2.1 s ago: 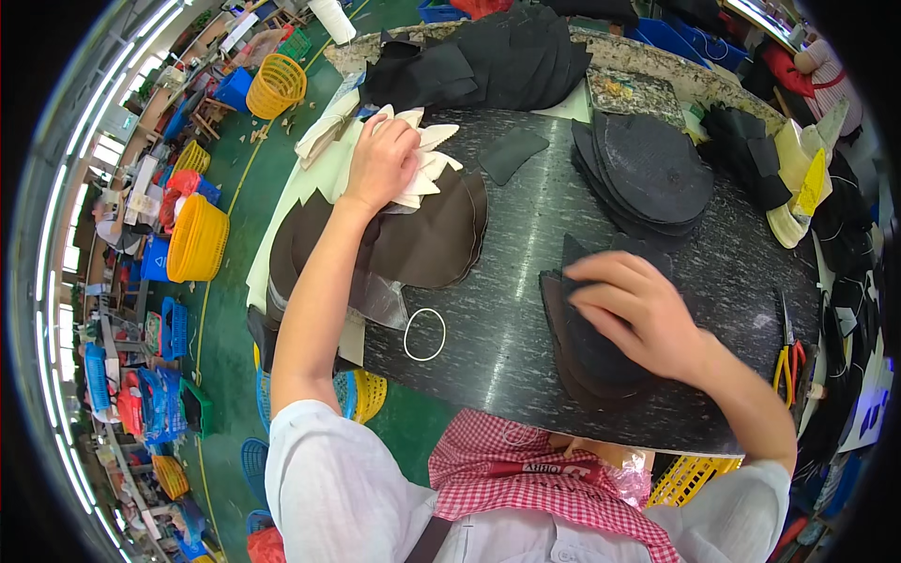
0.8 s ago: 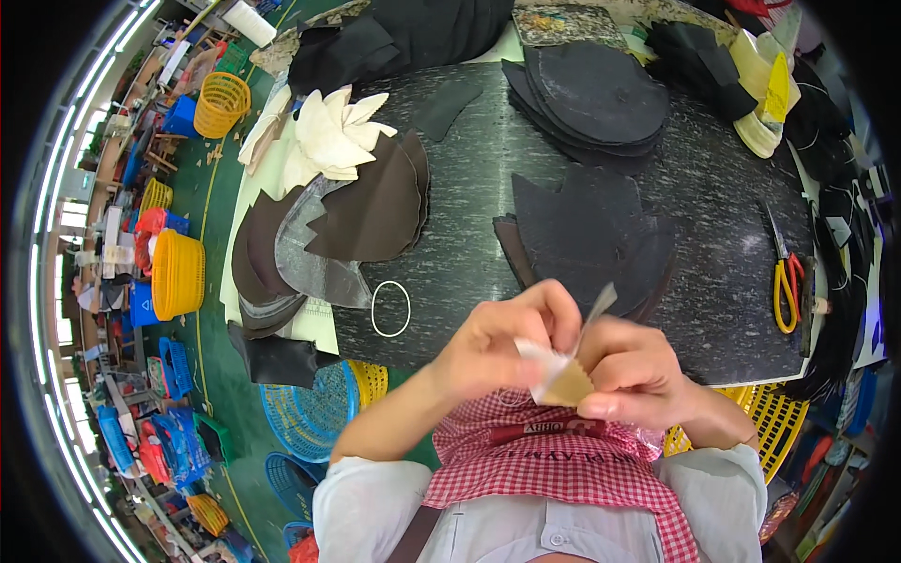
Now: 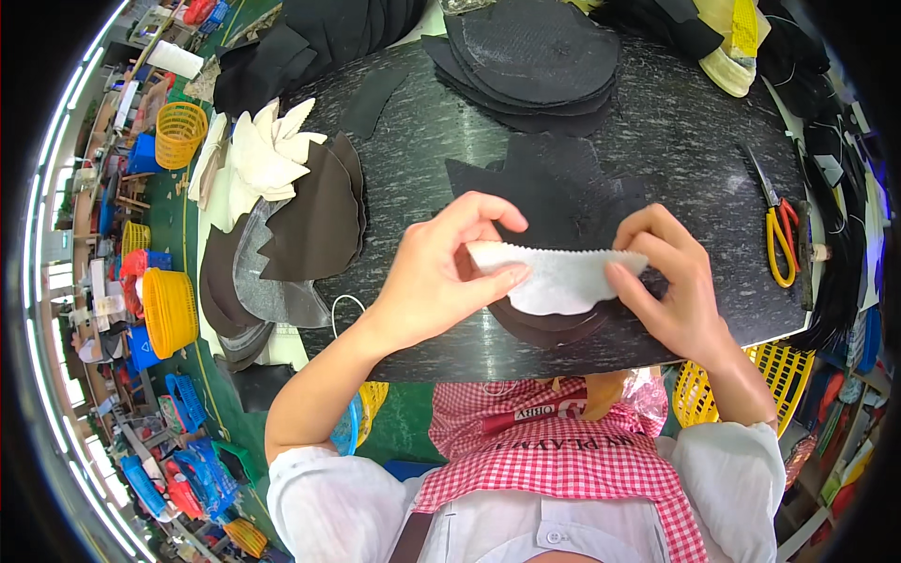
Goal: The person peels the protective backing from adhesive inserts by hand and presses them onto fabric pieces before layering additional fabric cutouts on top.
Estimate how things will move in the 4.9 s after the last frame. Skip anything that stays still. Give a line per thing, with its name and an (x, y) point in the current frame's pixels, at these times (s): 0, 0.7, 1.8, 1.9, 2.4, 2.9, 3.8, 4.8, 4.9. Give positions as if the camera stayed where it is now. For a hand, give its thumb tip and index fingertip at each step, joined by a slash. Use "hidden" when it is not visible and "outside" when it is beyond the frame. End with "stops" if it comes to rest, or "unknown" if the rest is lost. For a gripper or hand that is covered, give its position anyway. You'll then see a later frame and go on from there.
white serrated adhesive insert: (559, 277) (551, 271) (496, 274) stops
brown fabric cutout: (313, 214) (313, 214) (578, 219) (604, 225) (628, 228) (630, 259) (635, 211) (558, 342) (559, 349)
left hand: (521, 275)/(516, 227) (390, 254)/(369, 221) (574, 310)/(599, 259) (591, 316)/(626, 258) (604, 294)/(629, 268) (614, 297)/(623, 197) (608, 208)/(614, 186) (510, 371)/(480, 254) (503, 378)/(530, 289)
right hand: (612, 272)/(629, 269) (575, 335)/(549, 303) (597, 305)/(600, 295) (604, 317)/(606, 306) (614, 304)/(619, 299) (617, 295)/(609, 289) (625, 253)/(637, 212) (607, 327)/(543, 282) (629, 314)/(545, 287)

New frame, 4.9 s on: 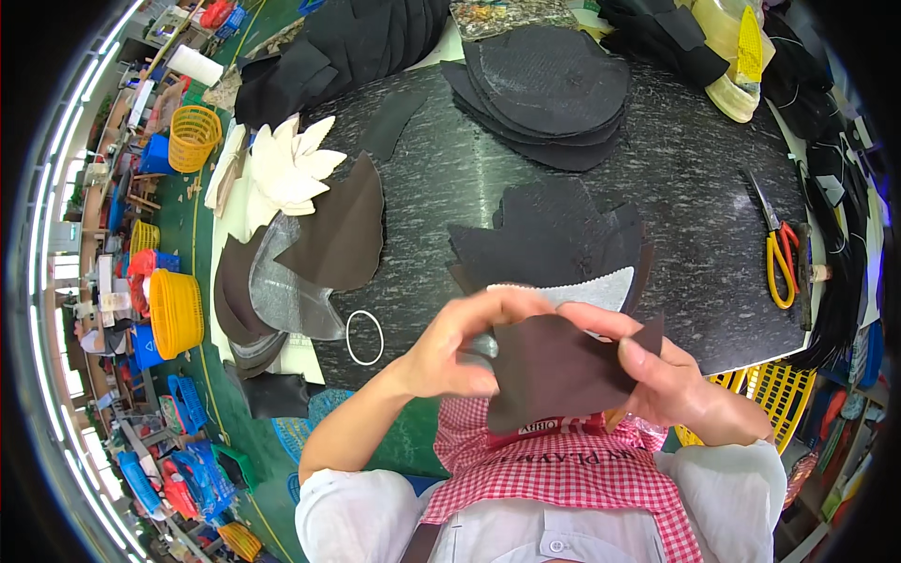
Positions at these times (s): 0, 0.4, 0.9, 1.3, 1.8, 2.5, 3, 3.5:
brown fabric cutout: (563, 369) (564, 280) (570, 270) (541, 269) (541, 276) (564, 295) (583, 276) (583, 276)
black fabric cutout: (543, 80) (543, 80) (543, 80) (543, 80) (543, 80) (543, 80) (543, 73) (578, 206)
left hand: (511, 394)/(538, 312) (518, 268)/(521, 233) (517, 262)/(524, 222) (494, 257)/(500, 203) (457, 236)/(468, 177) (555, 374)/(568, 263) (570, 334)/(576, 244) (514, 206)/(526, 160)
right hand: (629, 337)/(552, 310) (621, 238)/(616, 192) (639, 196)/(639, 167) (560, 306)/(540, 272) (568, 353)/(528, 316) (579, 292)/(564, 236) (574, 130)/(565, 112) (636, 280)/(632, 251)

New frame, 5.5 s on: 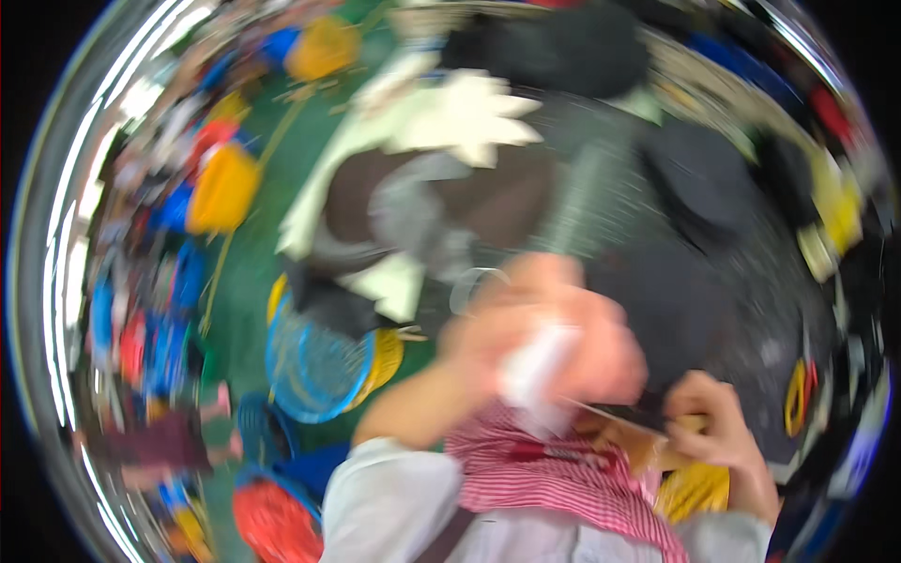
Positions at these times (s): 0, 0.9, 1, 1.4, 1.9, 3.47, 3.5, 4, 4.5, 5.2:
white serrated adhesive insert: (539, 373) (639, 361) (639, 365) (624, 351) (645, 361) (645, 361) (645, 361) (645, 361) (645, 361) hidden
brown fabric cutout: (493, 197) (493, 197) (493, 197) (505, 184) (696, 322) (733, 265) (728, 263) (629, 276) (634, 402) (648, 338)
clear plastic backing sheet: hidden hidden hidden hidden (749, 327) hidden hidden (771, 352) hidden hidden
left hand: (532, 328)/(568, 343) (622, 356)/(649, 320) (629, 360)/(659, 324) (505, 222)/(507, 211) (665, 370)/(699, 339) (732, 287)/(732, 284) (727, 289)/(727, 288) (632, 200)/(648, 201) (624, 368)/(638, 332) (626, 309)/(635, 282)
right hand: (671, 442)/(675, 401) (679, 360)/(708, 350) (653, 377)/(672, 364) (635, 381)/(628, 355) (679, 363)/(686, 357) (727, 315)/(729, 316) (721, 311)/(722, 309) (754, 429)/(743, 399) (681, 397)/(633, 357) (699, 321)/(714, 280)

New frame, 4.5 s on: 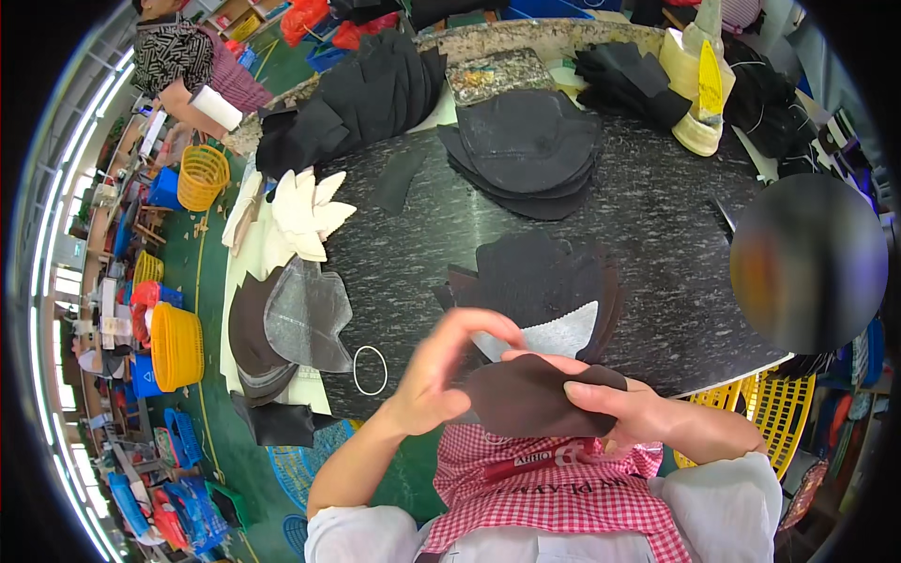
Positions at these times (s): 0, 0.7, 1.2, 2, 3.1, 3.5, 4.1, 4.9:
white serrated adhesive insert: hidden hidden hidden hidden hidden (300, 199) (349, 197) (539, 324)
brown fabric cutout: (542, 397) (544, 318) (542, 322) (539, 308) (543, 315) hidden hidden hidden
black fabric cutout: (524, 141) (524, 141) (524, 141) (524, 141) (605, 81) (542, 301) (530, 283) (530, 283)
left hand: (472, 395)/(505, 337) (501, 312)/(499, 282) (509, 322)/(517, 278) (542, 400)/(554, 311) (534, 206)/(532, 170) (316, 231)/(317, 210) (341, 239)/(345, 207) (472, 402)/(451, 394)
right hand: (569, 382)/(520, 358) (586, 279)/(581, 231) (555, 343)/(548, 329) (599, 350)/(582, 330) (654, 153)/(634, 141) (546, 346)/(536, 325) (362, 225)/(372, 238) (580, 339)/(594, 347)

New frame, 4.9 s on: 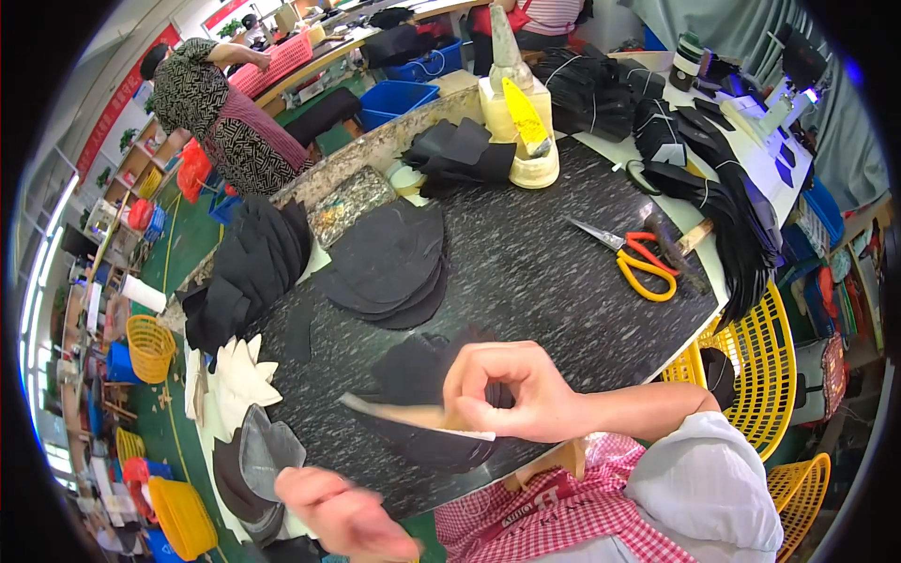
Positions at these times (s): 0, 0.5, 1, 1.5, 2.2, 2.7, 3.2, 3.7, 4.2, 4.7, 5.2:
white serrated adhesive insert: (415, 418) (423, 541) (454, 432) (464, 421) (435, 430) (442, 428) (441, 439) stops
brown fabric cutout: hidden hidden hidden hidden (277, 444) (272, 447) (428, 395) (504, 370) (427, 373) (474, 345) (468, 357)
clear plastic backing sheet: (270, 455) (270, 455) (270, 455) (270, 455) (289, 435) (282, 443) (344, 424) (358, 400) (305, 428) stops
tan backing paper: (420, 415) (539, 472) (550, 460) stops
left hand: (383, 490)/(374, 488) (302, 525)/(342, 538) (435, 439)/(417, 416) (449, 428)/(443, 411) (264, 475)/(249, 461) (246, 461)/(237, 444) (458, 439)/(442, 385) (343, 439)/(332, 412) (421, 407)/(409, 382) (448, 377)/(449, 363) (434, 380)/(432, 370)
right hand: (453, 417)/(472, 417) (494, 467)/(519, 454) (486, 403)/(497, 396) (484, 427)/(484, 414) (456, 454)/(446, 444) (443, 470)/(436, 458) (462, 421)/(460, 409) (543, 313)/(545, 326) (447, 396)/(448, 391) (469, 378)/(470, 377) (477, 380)/(470, 377)

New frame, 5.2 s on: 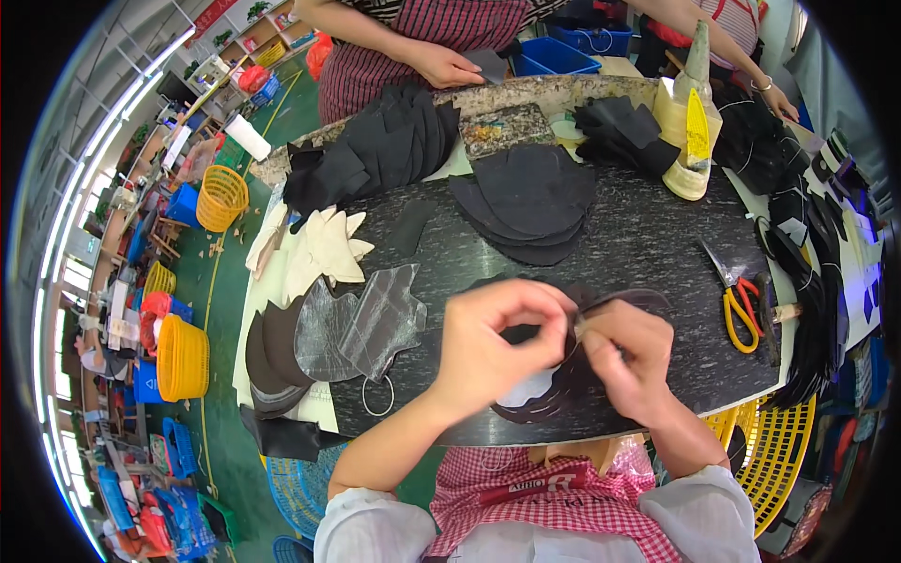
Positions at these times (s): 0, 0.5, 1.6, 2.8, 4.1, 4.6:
brown fabric cutout: (591, 312) (587, 305) (550, 315) (445, 304) (533, 362) (538, 355)
left hand: (553, 320)/(555, 309) (549, 309)/(542, 243) (528, 294)/(534, 289) (426, 250)/(434, 240) (489, 368)/(491, 332) (500, 357)/(506, 316)
right hand: (587, 338)/(583, 332) (575, 325)/(579, 329) (583, 296)/(581, 290) (501, 251)/(484, 202) (583, 327)/(580, 289) (578, 324)/(570, 302)

